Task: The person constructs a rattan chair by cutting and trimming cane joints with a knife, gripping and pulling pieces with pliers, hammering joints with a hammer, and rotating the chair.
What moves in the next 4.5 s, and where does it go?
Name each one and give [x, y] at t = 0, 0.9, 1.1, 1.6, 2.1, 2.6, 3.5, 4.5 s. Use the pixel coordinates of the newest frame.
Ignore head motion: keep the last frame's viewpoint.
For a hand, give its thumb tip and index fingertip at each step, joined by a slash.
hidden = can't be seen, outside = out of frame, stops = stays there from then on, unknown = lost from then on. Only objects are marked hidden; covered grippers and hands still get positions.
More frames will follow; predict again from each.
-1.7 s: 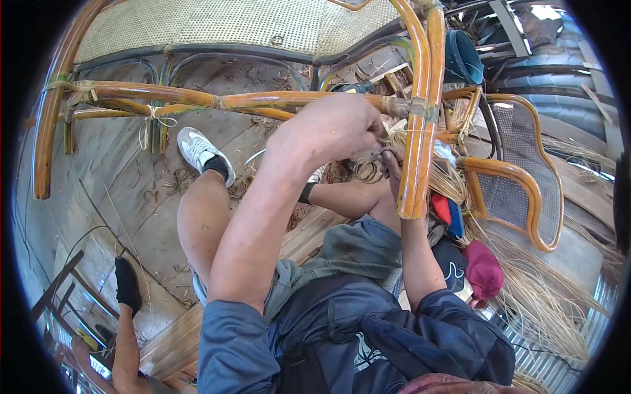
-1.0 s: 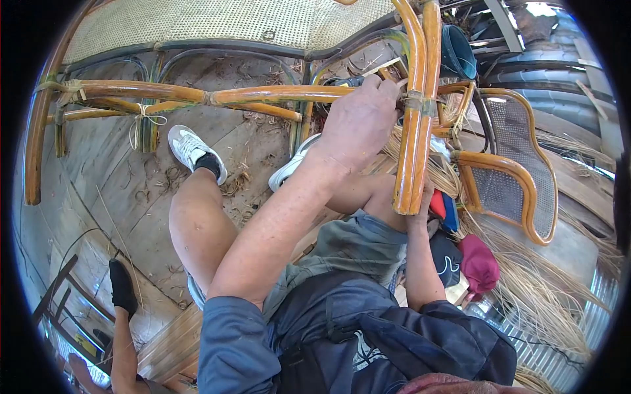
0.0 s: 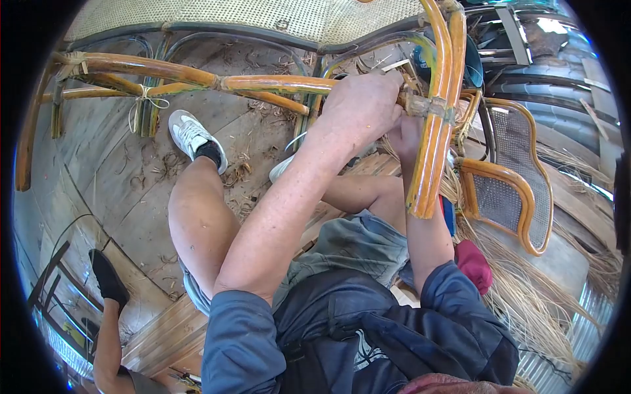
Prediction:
small knife with dark wrapped handle: hidden hidden hidden hidden hidden [417, 66] [363, 259] hidden
pliers with olive handles: hidden hidden hidden hidden hidden hidden [375, 266] [512, 205]
left hand: [394, 109]/[387, 89] [396, 105]/[394, 86] [397, 107]/[395, 88] [400, 103]/[399, 87] [400, 109]/[396, 86] [418, 62]/[397, 48] [393, 212]/[381, 218] [509, 252]/[492, 256]
right hand: [404, 100]/[394, 87] [419, 106]/[402, 89] [426, 112]/[410, 100] [422, 118]/[413, 101] [422, 116]/[418, 95] [450, 125]/[451, 114] [378, 277]/[385, 271] [506, 230]/[505, 212]

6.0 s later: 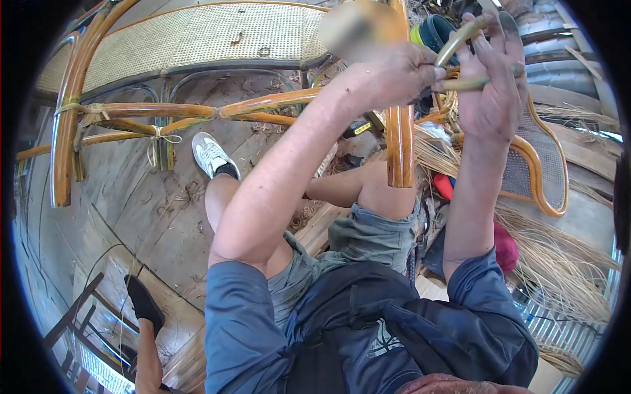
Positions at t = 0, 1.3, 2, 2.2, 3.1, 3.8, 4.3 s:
pliers with olive handles: [449, 69] [377, 49] [373, 56] [375, 60] [376, 51] [367, 68] [379, 76]
left hand: [443, 75]/[432, 87] [370, 29]/[379, 39] [366, 36]/[375, 48] [372, 40]/[381, 52] [367, 59]/[369, 59] [376, 52]/[377, 63] [358, 67]/[366, 65]
right hand: [499, 42]/[499, 12] [356, 9]/outside [349, 13]/outside [359, 6]/outside outside [356, 22]/outside [394, 25]/[385, 9]

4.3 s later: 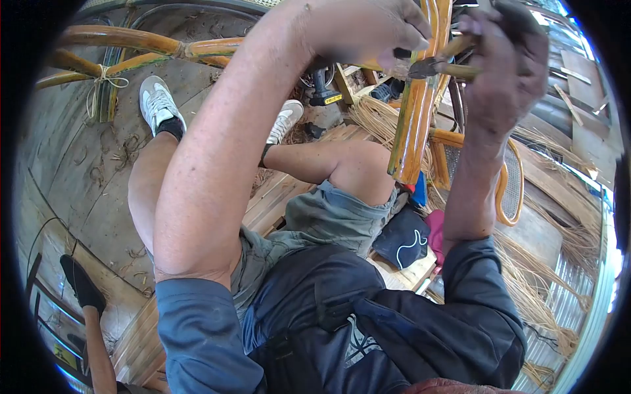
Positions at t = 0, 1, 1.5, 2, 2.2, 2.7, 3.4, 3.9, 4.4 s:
small knife with dark wrapped handle: hidden hidden [332, 230] [350, 243] [367, 238] [386, 223] [374, 237] [387, 227] hidden
hammer with black grip: hidden [362, 230] [365, 227] [422, 211] [439, 187] [466, 180] [426, 204] [392, 214] hidden
left hand: [423, 41]/[421, 41] [383, 83]/[370, 71] [369, 157]/[358, 171] [378, 184]/[371, 192] [414, 165]/[387, 172] [421, 158]/[400, 174] [363, 172]/[376, 182] [381, 175]/[390, 181] [322, 162]/[320, 172]
right hand: [490, 27]/[493, 10] [345, 258]/[344, 259] [363, 229]/[368, 222] [420, 209]/[418, 195] [428, 198]/[421, 182] [453, 184]/[439, 178] [416, 216]/[406, 209] [380, 236]/[383, 222] [358, 243]/[364, 239]

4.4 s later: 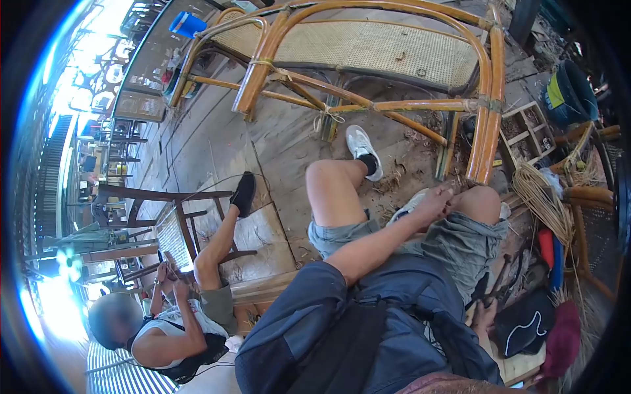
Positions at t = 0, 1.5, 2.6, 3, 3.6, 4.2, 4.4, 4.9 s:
long rattan chair with woven cane seat: [350, 74] [377, 81] [314, 57] [308, 58] [330, 35] [357, 40] [358, 49] [383, 59]
left hand: [451, 190]/[451, 200] [455, 155]/[445, 151] [354, 176]/[342, 173] [303, 201]/[290, 196] [168, 120]/[172, 130] [94, 83]/[108, 73] [222, 116]/[237, 112] [336, 179]/[370, 176]
right hand: [480, 302]/[486, 300] [452, 125]/[445, 91] unknown

